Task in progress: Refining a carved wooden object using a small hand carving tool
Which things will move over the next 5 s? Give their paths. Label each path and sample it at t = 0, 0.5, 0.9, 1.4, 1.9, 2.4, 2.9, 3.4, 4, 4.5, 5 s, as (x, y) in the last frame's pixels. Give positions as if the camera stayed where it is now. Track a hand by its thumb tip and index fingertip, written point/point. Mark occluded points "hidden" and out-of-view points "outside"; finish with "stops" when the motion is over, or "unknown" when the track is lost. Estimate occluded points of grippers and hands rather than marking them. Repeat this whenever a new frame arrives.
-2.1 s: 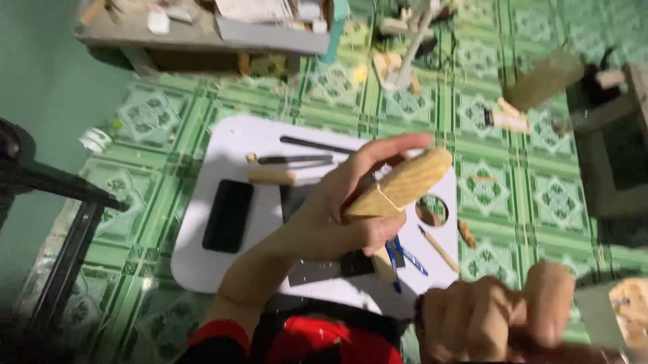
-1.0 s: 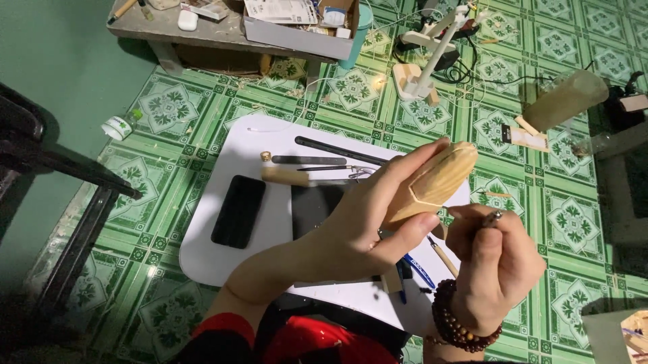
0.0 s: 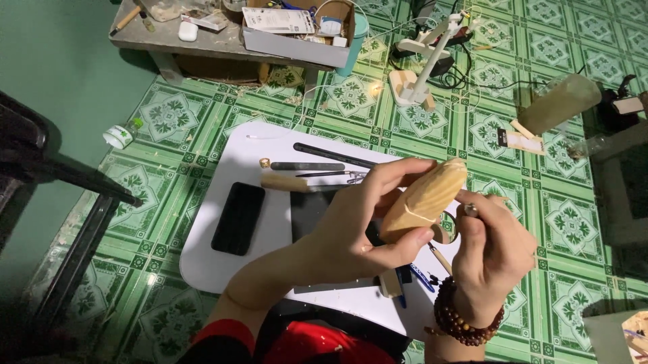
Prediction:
carved light wooden block: (424, 200) (424, 221) (439, 206) (422, 179) (414, 174) (412, 173) (415, 167) (409, 168) (414, 165) (410, 161) (420, 171)
small metal carving tool: (470, 211) (468, 254) (477, 226) (436, 228) (410, 221) (408, 220) (411, 219) (408, 218) (408, 220) (414, 221) hidden
left hand: (419, 242)/(424, 166) (440, 251)/(423, 204) (422, 212)/(437, 181) (397, 228)/(445, 177) (419, 227)/(444, 173) (432, 225)/(440, 180) (435, 221)/(439, 181) (438, 213)/(433, 171) (432, 217)/(438, 170) (439, 232)/(431, 173) (436, 214)/(447, 181)
right hand: (465, 212)/(458, 195) (429, 237)/(451, 198) (442, 225)/(464, 182) (433, 227)/(432, 216) (431, 212)/(428, 208) (419, 223)/(421, 210) (428, 212)/(425, 209) (420, 214)/(418, 209) (427, 211)/(420, 210) (423, 224)/(421, 215) (427, 216)/(426, 213)

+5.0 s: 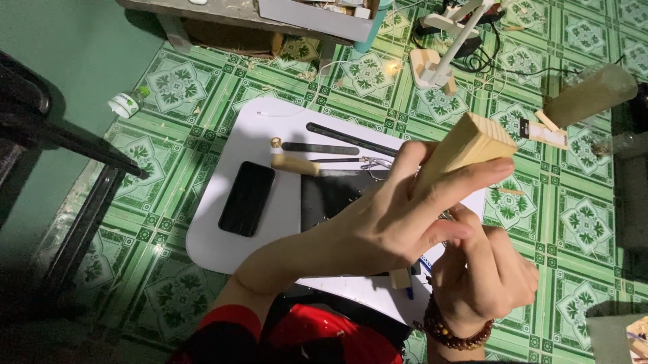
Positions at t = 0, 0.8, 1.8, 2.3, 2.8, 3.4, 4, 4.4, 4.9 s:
carved light wooden block: (459, 162) (465, 161) (460, 166) (460, 167) (462, 175) (456, 160) (461, 156) stops
small metal carving tool: hidden hidden (455, 221) (453, 220) hidden hidden (450, 212) (463, 202) (454, 210)
left hand: (471, 210)/(493, 176) (472, 216)/(491, 179) (485, 238)/(481, 174) (485, 234)/(489, 179) (476, 238)/(498, 191) (469, 208)/(485, 171) (473, 216)/(488, 171) (483, 210)/(488, 178) (479, 215)/(484, 171)
right hand: (460, 211)/(457, 207) (467, 207)/(467, 198) (469, 216)/(472, 204) (467, 218)/(466, 206) (459, 212)/(462, 209) (464, 203)/(464, 198) (468, 203)/(461, 197) (478, 203)/(480, 189) (465, 205)/(466, 195)

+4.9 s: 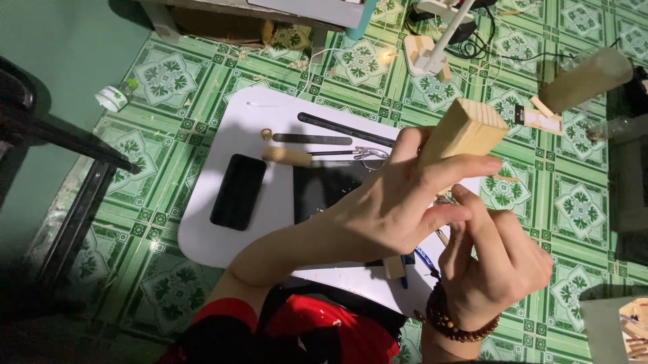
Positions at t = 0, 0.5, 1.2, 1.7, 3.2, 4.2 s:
carved light wooden block: (459, 144) (462, 146) (451, 143) (463, 154) (461, 161) (463, 160)
small metal carving tool: (449, 200) (447, 201) (448, 196) (451, 208) (456, 217) (455, 211)
left hand: (474, 205)/(479, 160) (471, 207)/(482, 168) (470, 199)/(476, 167) (479, 219)/(489, 173) (480, 232)/(480, 180) (479, 227)/(483, 184)
right hand: (460, 196)/(461, 185) (459, 192)/(461, 186) (464, 193)/(466, 186) (464, 196)/(466, 191) (470, 210)/(471, 202) (469, 198)/(469, 197)

